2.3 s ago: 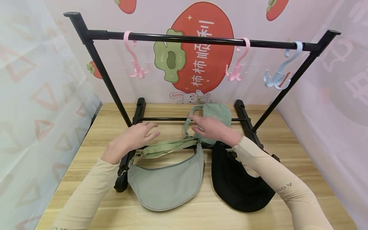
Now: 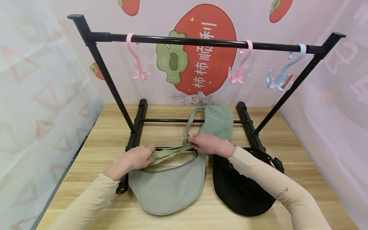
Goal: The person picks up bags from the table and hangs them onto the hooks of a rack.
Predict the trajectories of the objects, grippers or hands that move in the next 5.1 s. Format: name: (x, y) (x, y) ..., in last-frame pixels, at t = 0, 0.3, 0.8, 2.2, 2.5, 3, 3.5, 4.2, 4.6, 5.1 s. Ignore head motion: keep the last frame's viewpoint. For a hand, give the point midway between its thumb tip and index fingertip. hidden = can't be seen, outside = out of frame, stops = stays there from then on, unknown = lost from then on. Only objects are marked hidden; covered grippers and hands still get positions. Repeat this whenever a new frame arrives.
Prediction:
large grey-green crescent bag with olive strap: (167, 187) (168, 188) (171, 187) (186, 168) (187, 163) (192, 158) (194, 148) (186, 144) (178, 140) (171, 131)
left hand: (151, 158) (151, 158) (157, 153) (166, 138) (166, 137) (173, 138) (172, 136) (164, 129) (153, 121) (147, 113)
right hand: (189, 147) (189, 146) (189, 140) (196, 120) (196, 118) (195, 112) (192, 106) (188, 98) (183, 91) (183, 84)

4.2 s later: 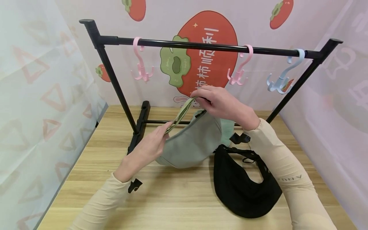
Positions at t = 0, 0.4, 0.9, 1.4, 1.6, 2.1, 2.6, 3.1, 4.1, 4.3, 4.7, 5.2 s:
large grey-green crescent bag with olive strap: (189, 143) (181, 139) (175, 130) (168, 131) (165, 129) (158, 128) (155, 124) (153, 123) stops
left hand: (167, 129) (157, 121) (152, 113) (145, 105) (140, 102) (126, 86) (120, 71) (120, 66) (121, 68) (121, 69) (121, 71) (120, 74)
right hand: (191, 99) (187, 93) (186, 86) (184, 79) (181, 76) (175, 73) (170, 72) (166, 70) (164, 71) (163, 72) stops

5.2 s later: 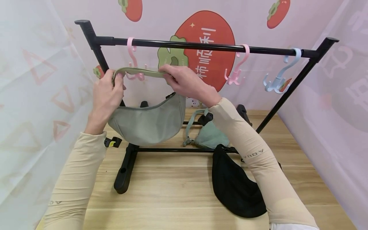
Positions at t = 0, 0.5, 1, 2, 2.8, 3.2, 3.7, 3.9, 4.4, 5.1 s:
large grey-green crescent bag with olive strap: (148, 123) (149, 124) (152, 120) (145, 121) (144, 121) (140, 123) stops
left hand: (117, 74) (119, 81) (122, 86) (120, 81) (127, 86) (139, 95) (155, 104) (160, 106) (171, 112) (179, 123)
right hand: (158, 74) (155, 75) (155, 73) (162, 79) (169, 89) (177, 95) (185, 102) (186, 102) (187, 102) (188, 106)

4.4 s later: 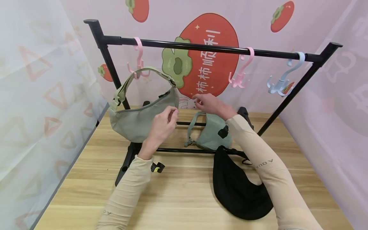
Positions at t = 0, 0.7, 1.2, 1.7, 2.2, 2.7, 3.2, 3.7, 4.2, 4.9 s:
left hand: (175, 112) (182, 123) (184, 125) (185, 129) (188, 132) (188, 135) (187, 138) (188, 137) (188, 132) (188, 126)
right hand: (190, 102) (191, 107) (191, 109) (192, 114) (193, 116) (192, 117) (193, 119) (194, 117) (193, 113) (194, 105)

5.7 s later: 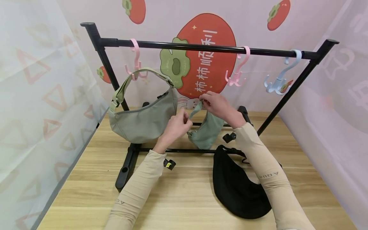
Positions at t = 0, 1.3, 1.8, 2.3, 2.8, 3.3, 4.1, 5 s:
small mint-green shoulder bag: (209, 130) (207, 135) (215, 136) (222, 130) (226, 125) (228, 119) (228, 117) (223, 118)
left hand: (185, 120) (193, 99) (197, 93) (201, 84) (206, 78) (209, 73) (209, 71) (202, 74)
right hand: (198, 101) (217, 99) (229, 97) (240, 90) (247, 82) (251, 75) (248, 73) (239, 76)

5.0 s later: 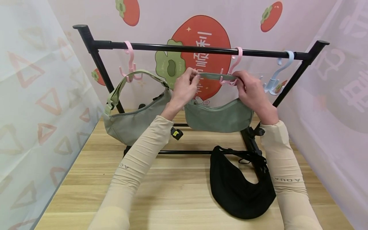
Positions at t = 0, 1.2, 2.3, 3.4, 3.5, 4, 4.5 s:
left hand: (197, 75) (195, 86) (207, 107) (218, 135) (219, 136) (222, 142) (226, 149)
right hand: (233, 77) (231, 84) (250, 103) (251, 141) (251, 143) (255, 156) (256, 162)

